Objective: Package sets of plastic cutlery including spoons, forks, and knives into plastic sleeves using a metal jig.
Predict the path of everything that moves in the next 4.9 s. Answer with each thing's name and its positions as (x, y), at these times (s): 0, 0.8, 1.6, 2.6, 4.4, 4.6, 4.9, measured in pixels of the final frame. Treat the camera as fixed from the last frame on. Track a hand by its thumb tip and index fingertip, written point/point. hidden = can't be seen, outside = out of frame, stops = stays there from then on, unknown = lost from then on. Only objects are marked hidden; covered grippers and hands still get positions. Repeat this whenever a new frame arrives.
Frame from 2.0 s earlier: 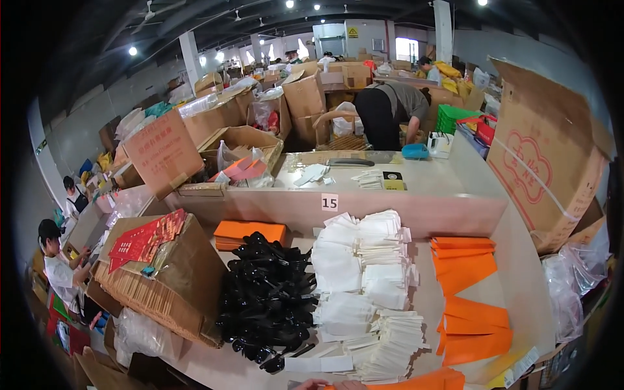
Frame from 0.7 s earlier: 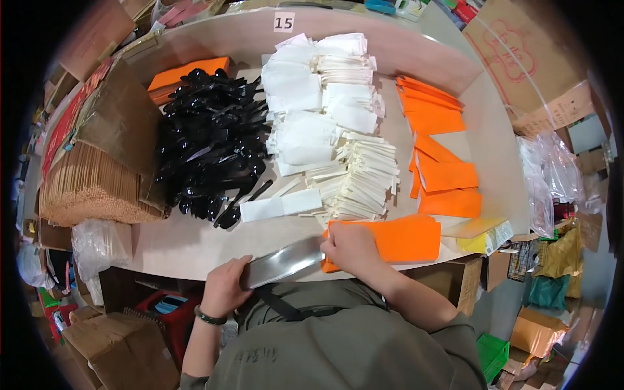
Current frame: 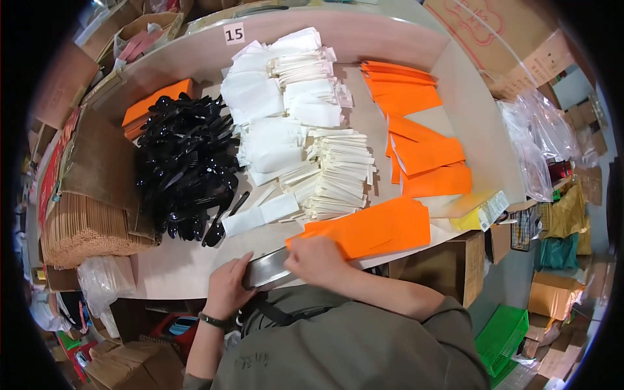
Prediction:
metal jig: (268, 269) (258, 264) (258, 264) (258, 264) (347, 249) (325, 250) (287, 256)
orange sleeve: (353, 234) (337, 247) stops
black plastic spoon: (228, 216) (228, 216) (214, 233) (262, 256) hidden hidden hidden
white napkin: (259, 215) (259, 215) (257, 264) (271, 249) hidden hidden hidden
left hand: (253, 285)/(250, 254) (231, 237)/(217, 224) (219, 245)/(214, 243) (85, 205)/(82, 196) (306, 293)/(303, 272) (293, 289)/(289, 273) (267, 287)/(257, 263)
right hand: (291, 256)/(298, 255) (298, 196)/(299, 192) (265, 264)/(269, 260) (302, 274)/(287, 260) (346, 253)/(341, 233) (315, 264)/(319, 245) (311, 251)/(325, 247)

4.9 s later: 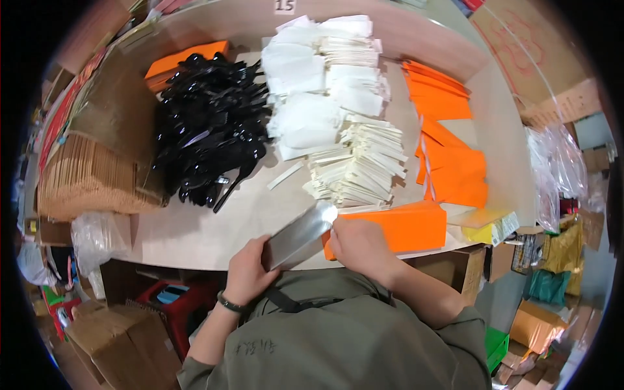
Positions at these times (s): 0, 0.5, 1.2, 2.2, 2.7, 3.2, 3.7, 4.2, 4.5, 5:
metal jig: (299, 237) (276, 249) (272, 243) stops
orange sleeve: (390, 230) (370, 234) stops
bunch of orange sleeves: (453, 166) (446, 159) (443, 117) stops
stack of white napkins: (350, 52) (350, 52) (350, 52) (357, 55) (359, 52) (288, 123) (291, 150) (282, 152) stops
white napkin: hidden hidden hidden hidden hidden (258, 92) (258, 92) (261, 82) (243, 105) hidden
left hand: (274, 267)/(267, 241) (277, 271)/(258, 226) (176, 57)/(253, 12) (335, 71)/(340, 46) (336, 57)/(346, 37) (267, 150)/(281, 110) (303, 196)/(294, 147) (259, 97)/(258, 75) (266, 111)/(248, 99) (243, 202)/(235, 183)
right hand: (327, 236)/(340, 234) (424, 165)/(428, 164) (243, 209)/(218, 183) (337, 106)/(359, 71) (333, 97)/(348, 71) (290, 170)/(290, 141) (375, 169)/(381, 166) (369, 168)/(372, 166) (370, 174)/(373, 169) (340, 168)/(342, 163)

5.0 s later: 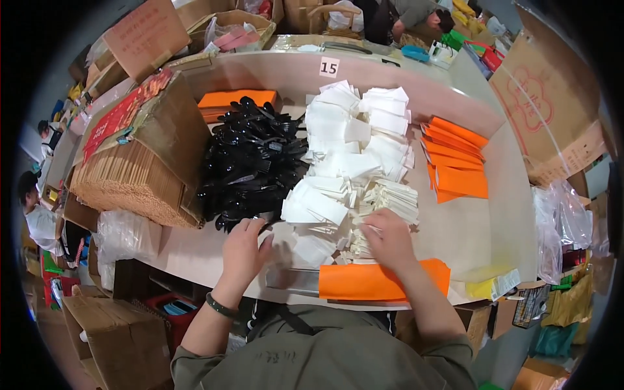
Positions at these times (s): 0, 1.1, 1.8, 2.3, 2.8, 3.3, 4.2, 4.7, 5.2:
metal jig: (293, 280) (293, 280) (293, 280) (293, 280) (293, 280) (293, 280) (293, 280) (298, 283) (348, 286)
orange sleeve: (372, 282) (372, 282) (372, 282) (372, 282) (372, 282) (372, 282) (368, 293) (384, 288) (460, 242)
black plastic spoon: (261, 226) (286, 257) (292, 287) (295, 281) (295, 281) (295, 281) (292, 281) hidden hidden
white napkin: hidden (289, 278) (305, 274) (305, 274) (305, 274) (305, 274) (300, 274) hidden hidden
left hand: (273, 244)/(268, 227) (276, 276)/(278, 275) (277, 282)/(274, 278) (147, 176)/(140, 167) (135, 163)/(136, 160) (132, 174)/(133, 166) (293, 280)/(280, 271) (304, 294)/(298, 264) (322, 321)/(325, 303)
right hand: (361, 228)/(363, 224) (294, 285)/(300, 275) (333, 299)/(332, 278) (327, 295)/(317, 281) (318, 301)/(310, 285) (318, 306)/(307, 292) (314, 307)/(310, 286) (331, 300)/(322, 287) (372, 300)/(375, 279)

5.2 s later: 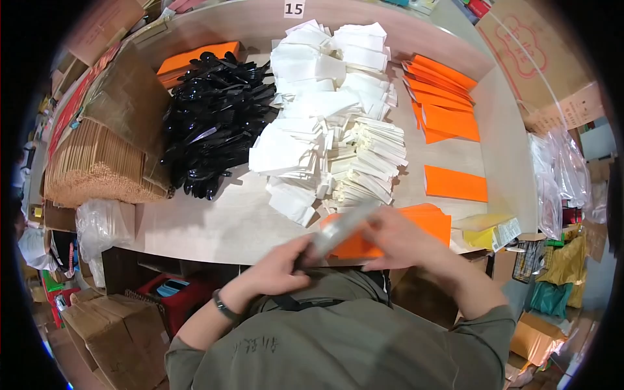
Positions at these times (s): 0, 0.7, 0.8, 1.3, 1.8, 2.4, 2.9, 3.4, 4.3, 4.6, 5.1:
metal jig: (336, 234) (291, 240) (283, 244) (270, 224) (270, 224) (270, 224) (270, 224) (270, 224) (270, 224) (270, 224) (313, 213)
orange sleeve: (400, 229) (390, 229) (373, 232) (376, 231) (376, 231) (376, 231) (376, 231) (376, 231) (373, 238) (376, 236) (452, 167)
black plastic spoon: hidden hidden hidden hidden (180, 157) (245, 190) (280, 233) (280, 233) (279, 223) hidden hidden
white napkin: hidden hidden hidden hidden (263, 166) (262, 219) (296, 226) (296, 226) (284, 232) hidden hidden
wooden chopsticks: hidden hidden hidden hidden hidden hidden hidden hidden (281, 214) (296, 220) hidden
left hand: (311, 277)/(312, 256) (266, 258)/(264, 223) (267, 264)/(267, 223) (239, 165)/(233, 140) (195, 154)/(191, 148) (245, 193)/(246, 189) (223, 143)/(255, 107) (80, 145)/(78, 146) (274, 216)/(253, 209) (297, 231)/(292, 214) (294, 263)/(292, 240)
right hand: (365, 249)/(366, 224) (328, 228)/(335, 231) (313, 235)/(320, 236) (380, 166)/(384, 163) (283, 181)/(286, 178) (291, 227)/(290, 213) (277, 241)/(273, 228) (299, 243)/(298, 224) (317, 250)/(318, 229) (317, 251)/(311, 232) (373, 231)/(381, 219)

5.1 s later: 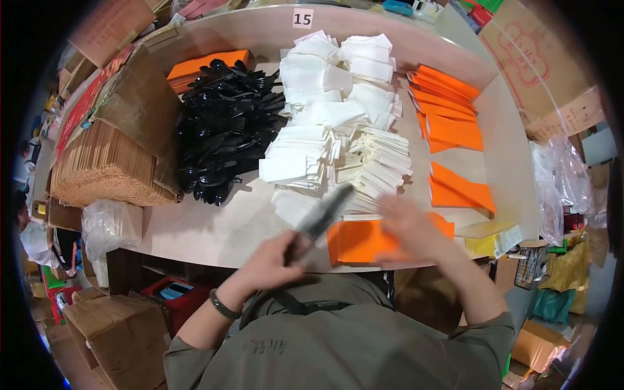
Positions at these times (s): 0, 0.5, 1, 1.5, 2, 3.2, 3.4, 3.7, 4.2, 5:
metal jig: (322, 219) (311, 236) (288, 249) (275, 239) (275, 239) (275, 239) (275, 239) (275, 239) (275, 239) (307, 209)
orange sleeve: (380, 241) (398, 239) (359, 247) (359, 247) (359, 247) (359, 247) (359, 247) (359, 247) (370, 246) (461, 176)
black plastic spoon: hidden hidden hidden hidden (222, 144) (268, 244) (268, 244) (268, 244) (275, 230) hidden
white napkin: (283, 169) (283, 169) (283, 169) (283, 168) (277, 243) (283, 233) (283, 233) (283, 233) hidden hidden
wooden chopsticks: hidden hidden hidden hidden hidden hidden (110, 127) (208, 212) (281, 220) hidden
left hand: (301, 268)/(300, 246) (283, 261)/(279, 237) (274, 245)/(269, 214) (217, 159)/(213, 147) (225, 150)/(222, 139) (105, 142)/(102, 138) (95, 151)/(94, 135) (173, 241)/(177, 239) (280, 227)/(261, 212) (290, 262)/(288, 240)
right hand: (380, 238)/(388, 227) (338, 243)/(353, 246) (383, 186)/(386, 181) (303, 177)/(304, 174) (292, 251)/(295, 247) (312, 264)/(304, 248) (313, 263)/(306, 247) (319, 262)/(306, 249) (310, 256)/(310, 237) (386, 226)/(393, 210)

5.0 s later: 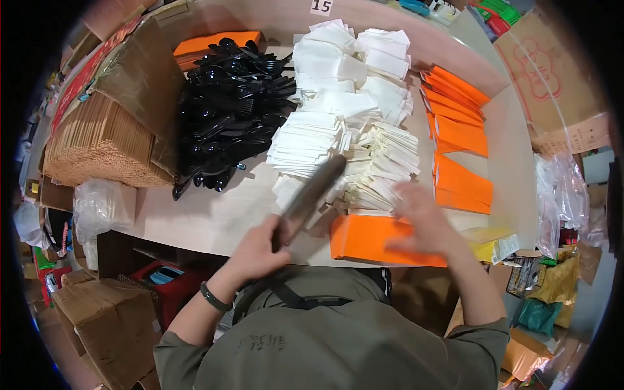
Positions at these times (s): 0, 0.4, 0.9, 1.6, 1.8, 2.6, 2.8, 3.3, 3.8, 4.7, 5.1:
metal jig: (310, 200) (310, 212) (297, 239) (274, 239) stops
orange sleeve: (385, 240) (397, 237) (383, 238) (383, 238) (383, 238) (383, 238) (383, 238) (383, 238) (383, 238) (383, 238) (367, 239)
black plastic spoon: hidden hidden hidden (202, 187) (208, 206) (234, 199) (237, 205) (268, 229) (266, 239) (266, 239) (275, 235)
white napkin: hidden hidden hidden (295, 193) (296, 194) (267, 211) (277, 232) (282, 237) (282, 237) (282, 237) (284, 223)
wooden chopsticks: hidden hidden hidden hidden hidden hidden hidden hidden hidden (267, 245) (275, 226)
left hand: (290, 254)/(288, 231) (284, 246)/(278, 225) (279, 246)/(285, 217) (202, 199)/(200, 188) (213, 211)/(209, 203) (228, 215)/(229, 207) (230, 220)/(230, 210) (248, 239)/(251, 229) (112, 145)/(108, 138) (220, 245)/(220, 244) (270, 231)/(258, 221)
right hand: (389, 223)/(397, 208) (344, 233)/(359, 237) (342, 211)/(344, 208) (307, 205)/(314, 204) (306, 201)/(311, 200) (283, 220)/(287, 216) (291, 237)/(292, 232) (300, 233)/(299, 222) (306, 254)/(293, 243) (317, 258)/(303, 246) (303, 258)/(299, 237)

